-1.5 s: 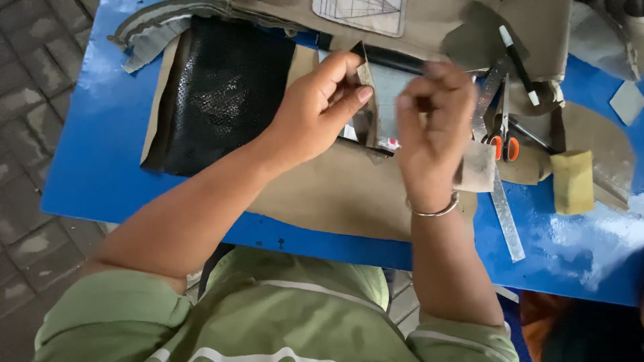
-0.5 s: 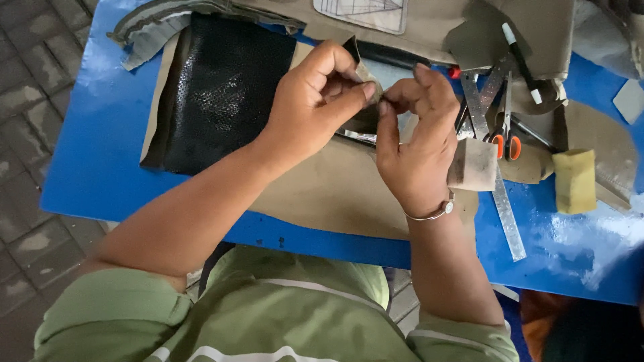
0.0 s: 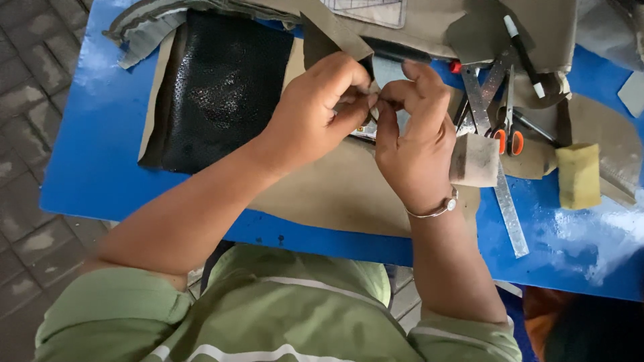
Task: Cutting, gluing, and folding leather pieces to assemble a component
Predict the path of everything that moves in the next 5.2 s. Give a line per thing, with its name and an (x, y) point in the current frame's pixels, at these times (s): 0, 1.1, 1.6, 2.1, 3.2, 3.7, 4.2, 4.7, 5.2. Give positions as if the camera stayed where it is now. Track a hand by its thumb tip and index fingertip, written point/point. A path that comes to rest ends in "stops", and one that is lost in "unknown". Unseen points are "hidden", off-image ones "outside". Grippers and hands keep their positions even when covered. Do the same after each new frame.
small tan leather piece: (347, 55) (361, 79) (357, 67) (362, 78) (365, 51) (368, 63) (365, 57) (368, 85) (373, 130)
left hand: (365, 100)/(363, 97) (362, 78)/(338, 79) (369, 77)/(354, 80) (367, 87)/(358, 83) (367, 101)/(368, 92) (366, 104)/(368, 90) (356, 110)/(368, 92) (365, 100)/(371, 68) (355, 114)/(378, 91)
right hand: (390, 102)/(409, 75) (392, 101)/(432, 54) (377, 109)/(409, 60) (387, 106)/(416, 63) (389, 111)/(414, 71) (390, 110)/(417, 70) (388, 113)/(406, 76) (399, 94)/(428, 55) (390, 93)/(407, 72)

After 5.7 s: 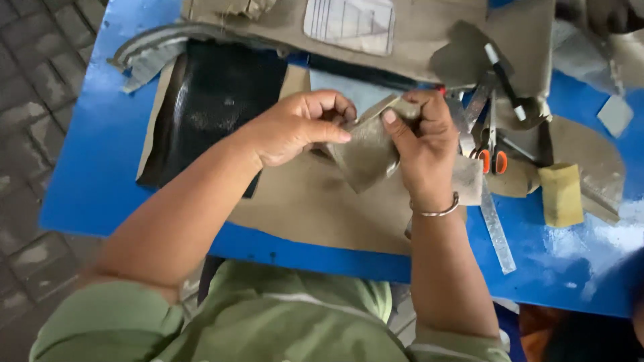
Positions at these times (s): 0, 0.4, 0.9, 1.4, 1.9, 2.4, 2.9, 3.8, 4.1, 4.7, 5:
small tan leather piece: (367, 148) (365, 149) (360, 101) (345, 112) (343, 109) (343, 114) (350, 112) (373, 118) (373, 125) (360, 118) (365, 115)
left hand: (350, 142)/(355, 124) (353, 136)/(359, 123) (341, 126)/(340, 115) (349, 135)/(345, 118) (349, 137)/(342, 119) (352, 133)/(348, 129) (350, 136)/(345, 135) (371, 133)/(371, 130) (367, 134)/(368, 127) (370, 131)/(370, 127) (364, 126)/(363, 125)
right hand: (388, 110)/(405, 101) (384, 110)/(398, 97) (364, 120)/(374, 101) (355, 123)/(363, 113) (354, 127)/(356, 128) (359, 129)/(358, 128) (361, 135)/(369, 116) (391, 127)/(406, 109) (405, 119)/(421, 99) (390, 120)/(409, 111) (387, 127)/(410, 120)

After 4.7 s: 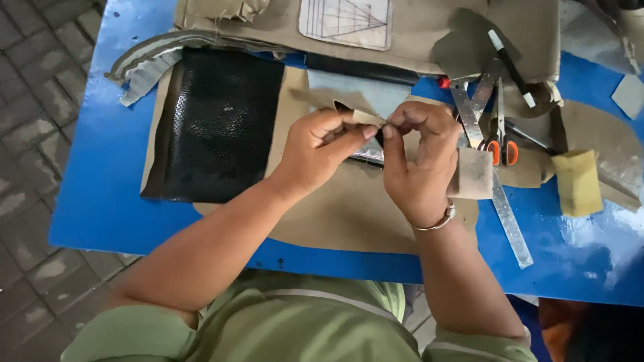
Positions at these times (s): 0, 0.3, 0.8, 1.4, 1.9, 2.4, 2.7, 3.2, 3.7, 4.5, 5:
small tan leather piece: (364, 120) (370, 116) (364, 111) (372, 125) (365, 118) (365, 124) (364, 120) (367, 120) (363, 122) (362, 130) (359, 86)
left hand: (376, 132)/(376, 128) (369, 127)/(369, 126) (366, 127)/(365, 120) (378, 136)/(380, 133) (375, 137)/(369, 138) (366, 130)/(360, 134) (363, 122)/(358, 129) (366, 124)/(357, 134) (371, 129)/(364, 139) (362, 121)/(355, 128) (358, 118)/(352, 119)
right hand: (396, 120)/(416, 110) (393, 128)/(418, 119) (387, 129)/(409, 113) (398, 133)/(402, 117) (391, 136)/(393, 127) (428, 128)/(450, 105) (389, 133)/(404, 113) (399, 136)/(423, 124) (385, 135)/(396, 127) (361, 142)/(383, 121) (375, 132)/(376, 124)

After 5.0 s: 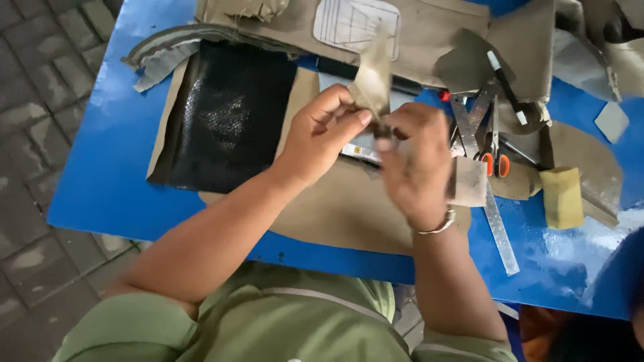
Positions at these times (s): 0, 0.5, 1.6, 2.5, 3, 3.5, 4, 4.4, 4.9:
small tan leather piece: (373, 85) (385, 126) (395, 137) (369, 104) (382, 125) (375, 145) (369, 159) (366, 164) (364, 153)
left hand: (369, 116)/(363, 117) (379, 145)/(385, 120) (371, 124)/(370, 92) (366, 107)/(365, 86) (388, 143)/(392, 111) (369, 140)/(382, 123) (375, 134)/(379, 131) (374, 136)/(375, 125) (365, 121)/(369, 115)
right hand: (385, 129)/(387, 122) (416, 123)/(433, 87) (442, 112)/(455, 99) (369, 150)/(363, 129) (384, 125)/(384, 111) (405, 115)/(407, 104) (398, 118)/(393, 126) (387, 122)/(384, 123) (390, 127)/(391, 122)

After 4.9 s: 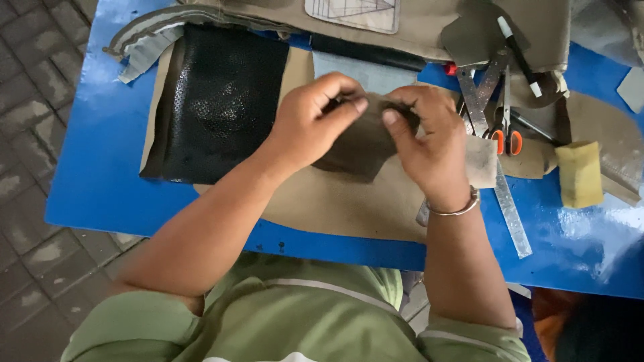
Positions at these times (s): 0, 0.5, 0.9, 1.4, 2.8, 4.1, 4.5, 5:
small tan leather piece: (362, 139) (366, 126) (375, 142) (374, 124) (360, 138) (271, 30) (216, 90) (216, 90)
small white glue tube: (362, 138) (362, 138) (362, 138) (362, 138) (362, 138) (362, 138) (359, 136) (401, 104)
left hand: (362, 103)/(366, 97) (354, 96)/(354, 87) (371, 113)/(370, 107) (363, 109)/(379, 58) (372, 106)/(353, 109) (204, 38)/(204, 53) (166, 118)/(190, 123) (342, 189)/(335, 154)
right hand: (389, 109)/(391, 103) (410, 98)/(417, 76) (397, 104)/(405, 78) (393, 120)/(403, 83) (385, 113)/(403, 77) (403, 107)/(403, 89) (371, 148)/(369, 126) (390, 121)/(401, 96)

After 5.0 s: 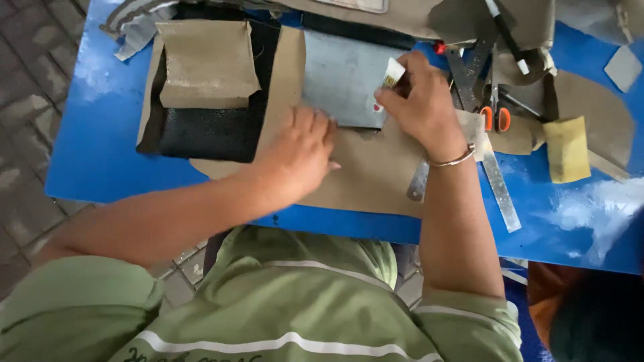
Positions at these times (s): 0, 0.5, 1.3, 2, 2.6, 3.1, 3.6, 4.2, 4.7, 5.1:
small white glue tube: (390, 78) (355, 98) (328, 98) (359, 108) (375, 112) (379, 118) (373, 128) (371, 125) (371, 138) (372, 139)
left hand: (335, 165)/(327, 131) (340, 185)/(328, 136) (343, 182)/(326, 137) (341, 164)/(323, 121) (343, 167)/(323, 122) (342, 168)/(323, 122) (326, 131)/(324, 124) (351, 162)/(335, 115) (354, 166)/(333, 116) (364, 170)/(344, 119)
right hand: (380, 97)/(391, 72) (347, 112)/(350, 100) (320, 106)/(320, 98) (344, 114)/(350, 112) (363, 116)/(365, 110) (376, 125)/(372, 112) (368, 129)/(369, 120) (380, 128)/(366, 120) (384, 139)/(365, 126) (387, 139)/(364, 126)

